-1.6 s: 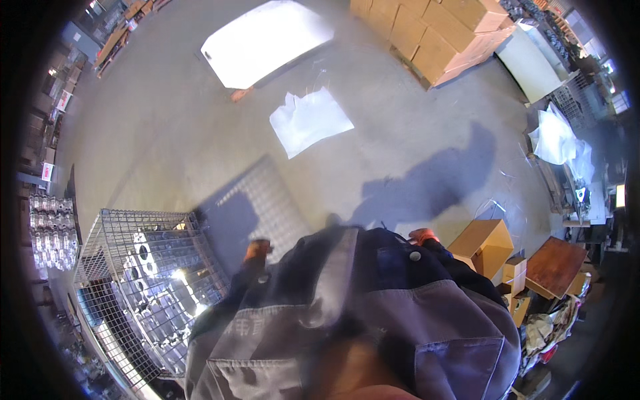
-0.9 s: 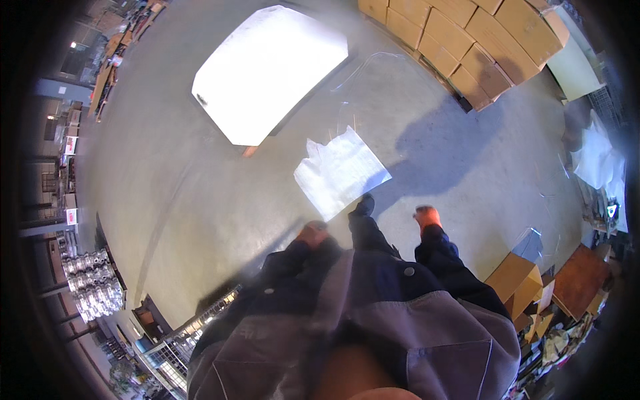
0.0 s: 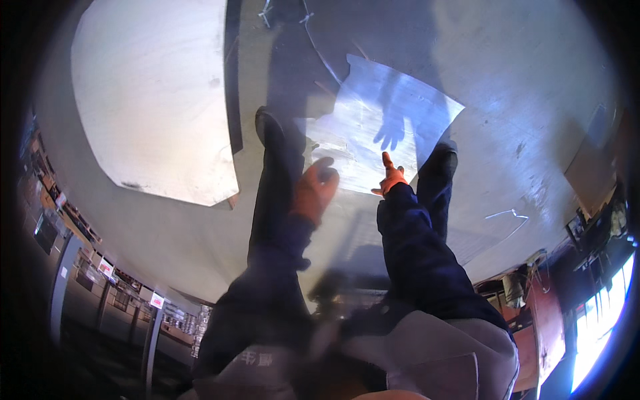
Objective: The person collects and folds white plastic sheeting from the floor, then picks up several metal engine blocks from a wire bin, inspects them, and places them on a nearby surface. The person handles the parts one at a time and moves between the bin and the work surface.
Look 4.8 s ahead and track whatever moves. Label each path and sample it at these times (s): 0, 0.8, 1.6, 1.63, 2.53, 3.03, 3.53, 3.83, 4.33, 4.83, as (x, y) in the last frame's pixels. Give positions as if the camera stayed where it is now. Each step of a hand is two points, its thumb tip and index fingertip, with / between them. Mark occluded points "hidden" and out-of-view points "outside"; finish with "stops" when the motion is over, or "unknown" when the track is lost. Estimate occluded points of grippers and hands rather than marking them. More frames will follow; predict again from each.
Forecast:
white foam plastic sheet: (380, 125) (415, 102) outside outside (341, 106) (251, 115) (249, 115) (257, 117) (301, 107) (365, 125)
knotted white packing strap: (315, 45) (315, 45) (293, 45) (290, 46) (274, 70) (192, 93) (192, 95) (202, 88) (249, 105) hidden
thin wooden stick: (360, 50) (360, 50) (360, 50) (360, 50) (360, 50) (360, 50) (329, 92) (328, 94) hidden hidden
left hand: (331, 174)/(328, 162) (362, 169)/(356, 152) (337, 171)/(333, 152) (336, 170)/(332, 152) (347, 137)/(344, 122) (245, 135)/(234, 132) (246, 137)/(236, 134) (253, 129)/(239, 129) (286, 123)/(283, 119) (366, 150)/(373, 144)
right hand: (375, 180)/(390, 162) (444, 125)/(448, 121) outside outside (345, 161)/(345, 153) (332, 56)/(335, 28) (348, 113)/(344, 93) (343, 109)/(344, 106) (326, 115)/(326, 117) (385, 187)/(382, 176)

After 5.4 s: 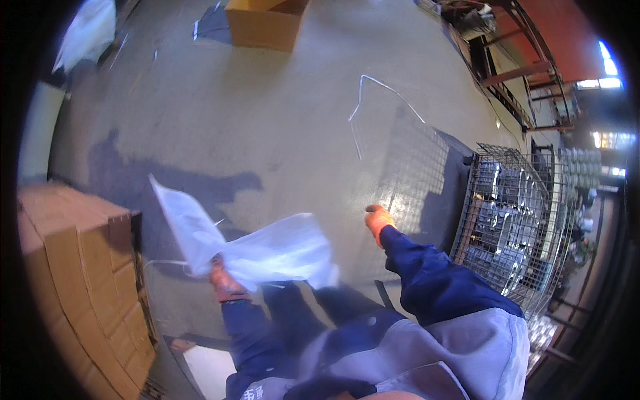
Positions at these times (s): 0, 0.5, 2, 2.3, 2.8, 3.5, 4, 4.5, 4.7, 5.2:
white foam plastic sheet: (250, 250) (295, 138) (212, 58) (101, 75) (129, 51) (189, 7) (229, 12) (233, 11) stops
empty open cardboard box: (266, 22) (266, 22) (266, 22) (266, 22) (278, 18) (321, 5) outside stops
bent white packing strap: (365, 78) (365, 78) (251, 90) (164, 46) hidden hidden hidden hidden hidden hidden
left hand: (212, 255)/(223, 243) (280, 132)/(285, 129) (213, 58)/(227, 56) (108, 77)/(113, 74) (115, 52)/(121, 54) (183, 6)/(182, 11) (223, 10)/(222, 17) (229, 9)/(226, 16) (234, 8)/(231, 14) (236, 13)/(237, 16)
right hand: (369, 219)/(368, 211) (376, 166)/(379, 170) (252, 73)/(252, 81) (254, 18)/(256, 22) (260, 32)/(263, 27) (326, 1)/(330, 3) outside outside (282, 0)/outside outside

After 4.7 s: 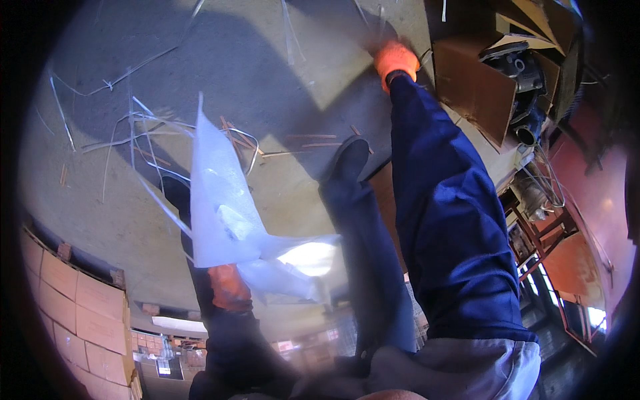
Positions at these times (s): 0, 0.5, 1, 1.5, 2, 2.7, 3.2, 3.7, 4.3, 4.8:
white foam plastic sheet: (232, 215) (235, 213) (236, 212) (235, 219) (239, 222) (246, 225) (239, 218) (249, 211) (250, 234) (189, 238)
bunch of paper and strap scraps: (382, 28) (393, 25) (390, 69) (438, 103) (449, 186) (405, 89) (450, 145) (489, 261) (281, 220) (195, 270)
left hand: (232, 245)/(222, 225) (236, 246)/(236, 233) (231, 242)/(236, 231) (221, 237)/(227, 223) (227, 241)/(226, 222) (234, 244)/(234, 227) (225, 239)/(227, 220) (224, 224)/(229, 205) (231, 248)/(247, 229) (177, 246)/(177, 232)
right hand: (382, 63)/(386, 62) (407, 52)/(405, 44) (405, 93)/(408, 84) (456, 154)/(460, 139) (465, 206)/(467, 195) (403, 87)/(402, 95) (446, 151)/(441, 156) (493, 273)/(482, 265) (283, 282)/(294, 265) (211, 273)/(196, 251)

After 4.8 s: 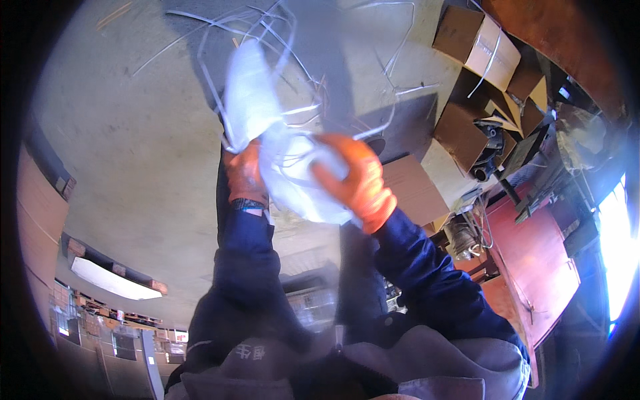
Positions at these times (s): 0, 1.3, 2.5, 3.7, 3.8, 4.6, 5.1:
white foam plastic sheet: (275, 140) (273, 143) (302, 129) (265, 133) (256, 128) (250, 128) (293, 124)
long white packing strap: outside outside outside outside outside outside (316, 62)
left hand: (260, 142)/(257, 132) (262, 152)/(257, 146) (291, 146)/(291, 134) (255, 133)/(248, 133) (247, 131)/(246, 129) (245, 134)/(237, 135) (283, 131)/(299, 130)
right hand: (323, 166)/(324, 143) (318, 162)/(317, 152) (303, 175)/(301, 171) (331, 11)/(353, 4) outside (285, 36)/(288, 27) (295, 156)/(293, 148)

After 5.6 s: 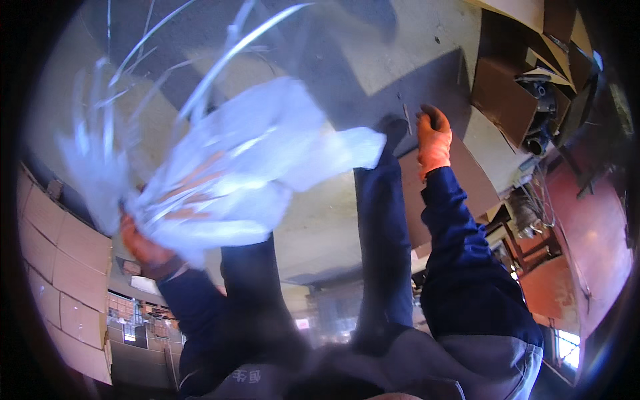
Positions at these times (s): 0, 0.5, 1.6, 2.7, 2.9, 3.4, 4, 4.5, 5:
white foam plastic sheet: (225, 170) (81, 224) (118, 102) (115, 111) (119, 104) (123, 102) (115, 89) outside outside
left hand: (128, 216)/(133, 191) (50, 281)/(52, 254) (32, 154)/(69, 135) (91, 129)/(103, 122) (91, 129)/(103, 118) (98, 126)/(111, 119) (94, 114)/(103, 106) outside outside
right hand: (424, 113)/(424, 107) (419, 161)/(419, 161) outside unknown

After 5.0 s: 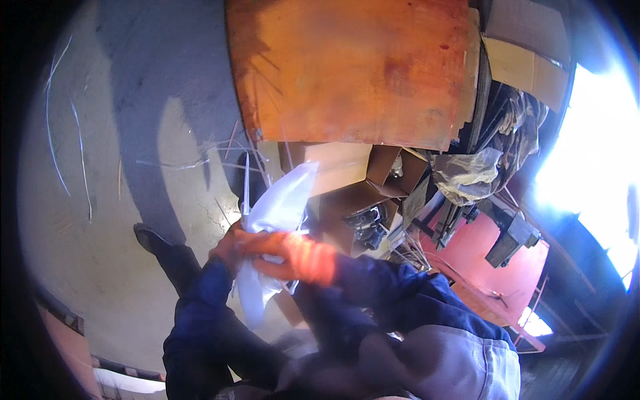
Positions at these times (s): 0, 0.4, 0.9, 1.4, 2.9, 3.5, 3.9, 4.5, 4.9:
white foam plastic sheet: (270, 220) (252, 229) (258, 231) (264, 225) (158, 214) (321, 76) (378, 89) (175, 261) (91, 329)
reddish-brown plywood board: (350, 70) (350, 56) (353, 34) (353, 41) (352, 29) (412, 44) (431, 28) (401, 30) (425, 26)
left hand: (260, 237)/(261, 225) (244, 235)/(239, 229) (253, 231)/(246, 224) (255, 226)/(246, 219) (155, 222)/(143, 213) (349, 102)/(325, 91) (390, 125)/(385, 115) (146, 282)/(139, 258) (87, 362)/(76, 337)
right hand: (267, 258)/(261, 244) (438, 122)/(451, 126) (433, 114)/(443, 113) (424, 116)/(443, 119) (449, 139)/(451, 138) (458, 188)/(452, 180) (458, 197)/(456, 189) (454, 168)/(460, 165) (397, 172)/(399, 170)

